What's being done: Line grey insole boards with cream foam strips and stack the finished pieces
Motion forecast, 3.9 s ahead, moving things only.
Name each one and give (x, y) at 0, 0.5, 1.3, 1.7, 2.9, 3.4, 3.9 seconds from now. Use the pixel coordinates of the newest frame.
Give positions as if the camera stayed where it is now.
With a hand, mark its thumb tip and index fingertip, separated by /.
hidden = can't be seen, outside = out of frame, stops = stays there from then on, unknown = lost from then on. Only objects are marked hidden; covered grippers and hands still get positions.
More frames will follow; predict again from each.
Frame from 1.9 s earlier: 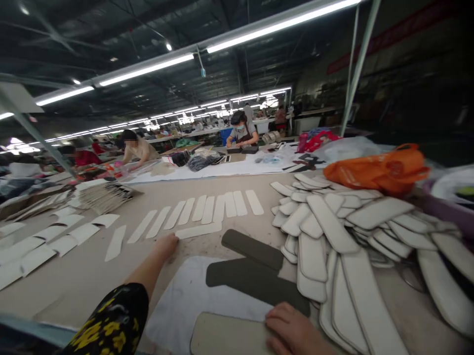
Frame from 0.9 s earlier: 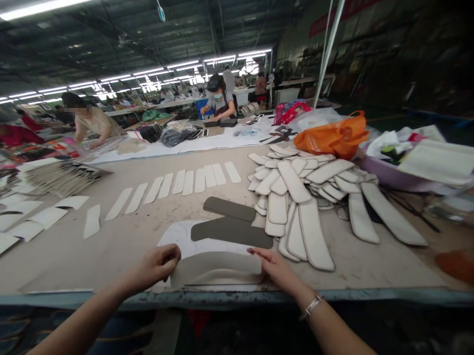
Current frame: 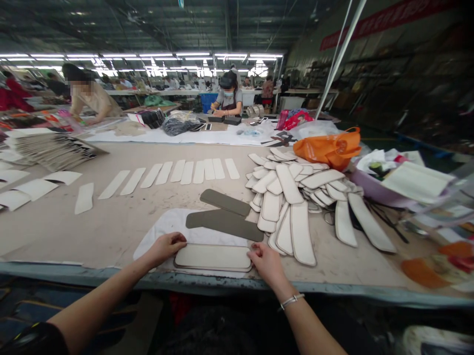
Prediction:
cream foam strip: (213, 256) (214, 258) (214, 256) (215, 259) (203, 260) (207, 249) (216, 256)
left hand: (185, 243)/(184, 245) (181, 249)/(183, 241) (181, 248)/(181, 243) (173, 253)/(176, 248) (172, 271)/(177, 269) (194, 265)/(200, 251) (189, 275)/(194, 248)
right hand: (250, 252)/(249, 248) (248, 253)/(250, 247) (250, 254)/(250, 243) (247, 254)/(248, 246) (194, 275)/(197, 257) unknown

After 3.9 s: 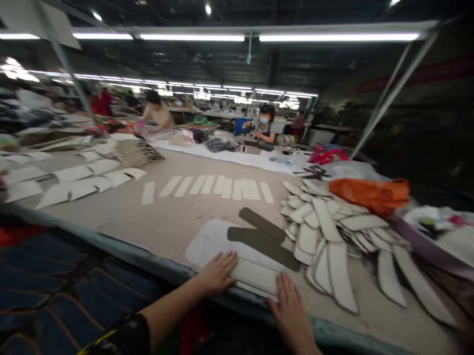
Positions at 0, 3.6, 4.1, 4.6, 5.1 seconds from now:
cream foam strip: (256, 275) (354, 209) stops
cream foam strip: (148, 193) (160, 189) (235, 242) (242, 261) (244, 263)
grey insole board: (263, 246) (248, 245) (253, 236) (258, 225) (258, 225)
left hand: (238, 285)/(243, 261) (176, 180)/(172, 183) (236, 196)/(233, 201) (229, 228)/(224, 234) (227, 237)/(223, 241)
right hand: (271, 300)/(279, 279) (265, 247)/(260, 250) (286, 217)/(276, 221) (284, 252)/(283, 256) (280, 253)/(282, 253)

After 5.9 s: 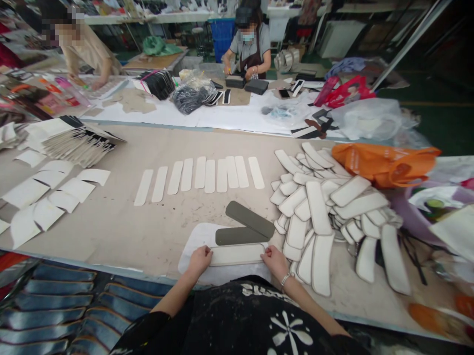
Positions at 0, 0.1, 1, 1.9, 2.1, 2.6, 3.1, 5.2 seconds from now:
left hand: (209, 252)/(209, 254) (209, 252)/(209, 254) (207, 254)/(203, 254) (208, 258)/(204, 255) (208, 258)/(204, 255) (208, 259)/(204, 255) (208, 257)/(204, 255) (147, 213)/(147, 214)
right hand: (263, 255)/(265, 254) (263, 255)/(265, 254) (264, 256)/(265, 254) (266, 257)/(264, 253) (266, 256)/(264, 253) (265, 255)/(264, 253) (231, 275)/(223, 259) unknown

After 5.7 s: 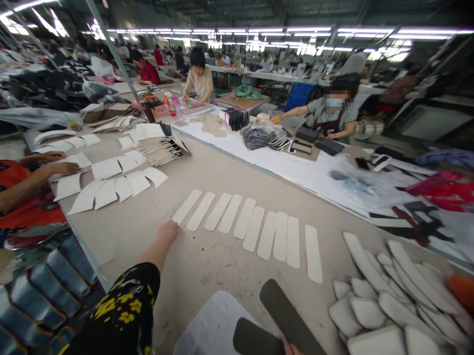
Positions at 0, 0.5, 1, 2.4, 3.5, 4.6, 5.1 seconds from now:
cream foam strip: (187, 206) (188, 207) (196, 262) outside outside outside outside
left hand: (177, 228)/(176, 230) (181, 226)/(178, 227) (177, 325)/(172, 321) outside (232, 333)/(227, 337) (229, 328)/(226, 328) outside/(229, 354)

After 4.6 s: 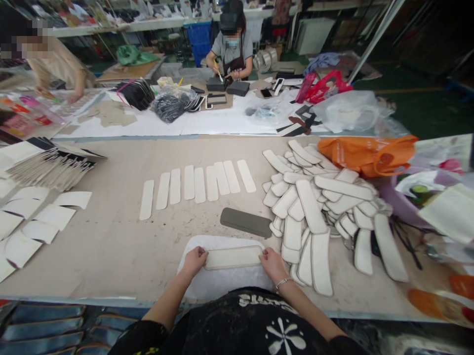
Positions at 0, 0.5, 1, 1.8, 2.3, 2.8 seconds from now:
left hand: (205, 253)/(204, 255) (206, 269)/(210, 265) stops

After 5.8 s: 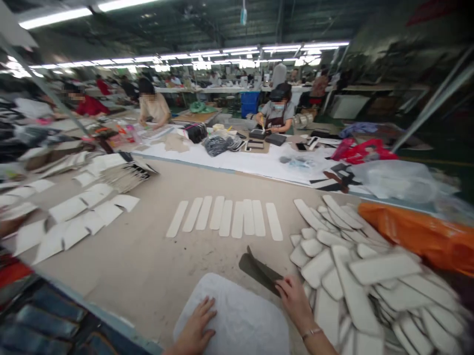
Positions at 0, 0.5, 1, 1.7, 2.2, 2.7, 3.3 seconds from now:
cream foam strip: (177, 219) (177, 219) (179, 216) (207, 278) (243, 347) (245, 345) (254, 309)
grey insole board: (264, 271) hidden hidden (247, 307) (251, 312) (256, 313) (256, 313)
left hand: (208, 326)/(216, 309) (172, 245)/(169, 242) (176, 236)/(173, 238) (189, 294)/(187, 298) (220, 334)/(213, 344) (221, 316)/(213, 325) (220, 293)/(221, 299)

